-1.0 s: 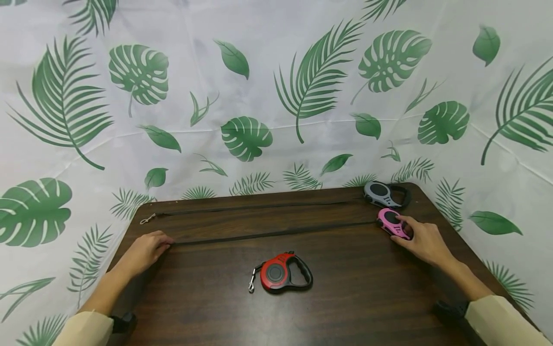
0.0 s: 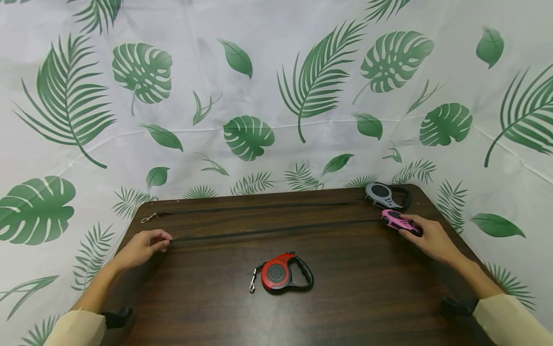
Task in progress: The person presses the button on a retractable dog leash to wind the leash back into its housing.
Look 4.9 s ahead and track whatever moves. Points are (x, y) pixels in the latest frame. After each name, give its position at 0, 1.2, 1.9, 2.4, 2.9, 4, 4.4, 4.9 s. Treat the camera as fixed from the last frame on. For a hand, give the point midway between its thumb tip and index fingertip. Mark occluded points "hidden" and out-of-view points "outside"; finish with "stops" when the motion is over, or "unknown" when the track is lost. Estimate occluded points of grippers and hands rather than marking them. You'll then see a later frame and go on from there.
pink retractable dog leash: (399, 221) (405, 223) (409, 224) (408, 223) stops
left hand: (174, 242) (174, 237) (172, 236) (169, 235) stops
right hand: (402, 224) (410, 211) (418, 208) (416, 208) stops

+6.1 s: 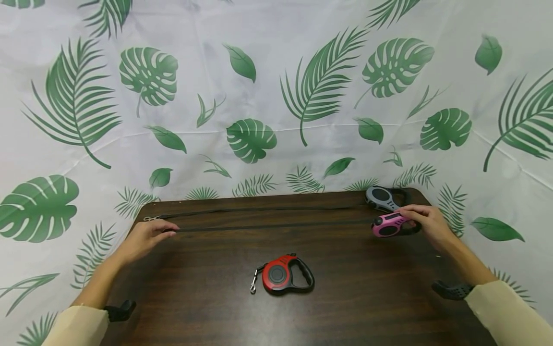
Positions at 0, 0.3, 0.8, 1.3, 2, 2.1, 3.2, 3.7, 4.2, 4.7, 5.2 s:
pink retractable dog leash: (394, 225) (390, 225) (383, 225) (379, 224) (370, 224) (369, 224) (352, 223) (345, 223) (339, 224) (335, 223) (330, 222)
left hand: (180, 232) (182, 233) (188, 232) (190, 232) (198, 231) (199, 231) (207, 231) (209, 230) (213, 230) (216, 230) (218, 229)
right hand: (400, 210) (396, 210) (390, 211) (385, 211) (378, 210) (376, 210) (361, 210) (353, 211) (348, 211) (343, 210) (339, 209)

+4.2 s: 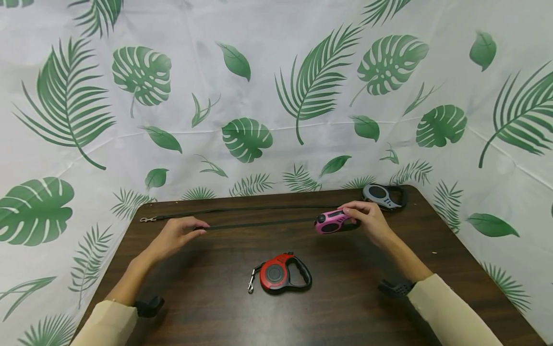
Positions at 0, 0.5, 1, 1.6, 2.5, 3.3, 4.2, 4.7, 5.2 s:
pink retractable dog leash: (335, 222) (331, 221) (327, 220) (321, 222) (313, 224) (306, 225) (296, 226) (290, 228) (286, 228)
left hand: (210, 230) (213, 230) (215, 229) (221, 229) (230, 227) (237, 227) (246, 228) (251, 228) (258, 228)
right hand: (345, 209) (340, 208) (336, 207) (330, 208) (322, 211) (314, 212) (304, 214) (299, 216) (295, 217)

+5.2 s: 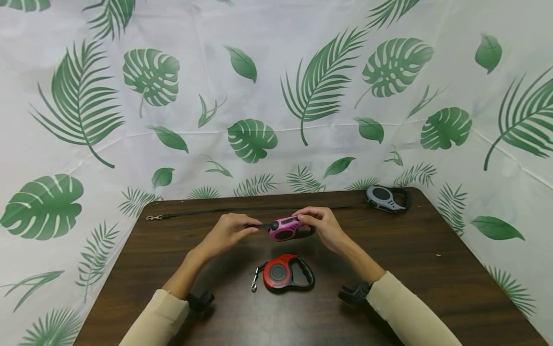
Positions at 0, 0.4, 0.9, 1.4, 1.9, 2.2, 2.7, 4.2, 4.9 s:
pink retractable dog leash: (289, 228) (287, 229) (285, 230) (285, 229) (285, 229) (283, 230) (280, 232) stops
left hand: (262, 228) (266, 228) (271, 229) (271, 229) (273, 230) (274, 229) (271, 229) (266, 230) (255, 226)
right hand: (299, 217) (296, 218) (294, 218) (294, 218) (294, 217) (291, 217) (285, 221) (282, 219) (293, 216)

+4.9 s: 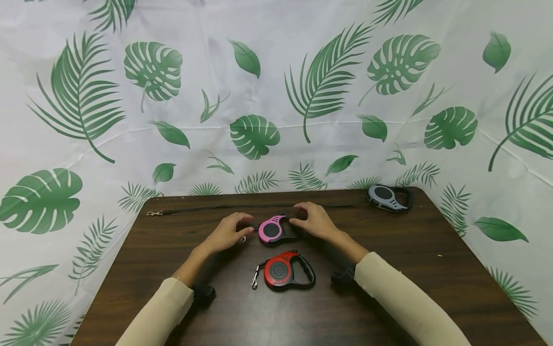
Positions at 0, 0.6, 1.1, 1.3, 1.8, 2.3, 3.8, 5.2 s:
left hand: (256, 223) (212, 214) (184, 211) (179, 212) (173, 214) (173, 216) (167, 214) (163, 215)
right hand: (294, 214) (332, 206) (365, 200) (378, 200) (390, 201) (391, 202) (393, 201) (401, 195)

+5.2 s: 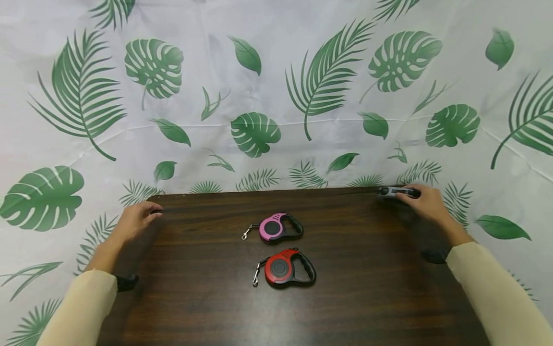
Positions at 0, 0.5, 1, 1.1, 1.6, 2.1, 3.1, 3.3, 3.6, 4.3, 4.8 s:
gray retractable dog leash: (398, 193) (404, 201) (412, 209) (413, 209) (413, 208) (412, 207) (413, 208) (412, 209) (413, 207) (409, 208) (403, 207)
left hand: (164, 212) (159, 211) (156, 214) (155, 214) (152, 215) (150, 216) (149, 219) (149, 219) (149, 221) (151, 219) (155, 217)
right hand: (402, 193) (410, 195) (419, 199) (419, 200) (420, 198) (423, 191) (420, 193) (419, 193) (420, 191) (417, 190) (412, 190)

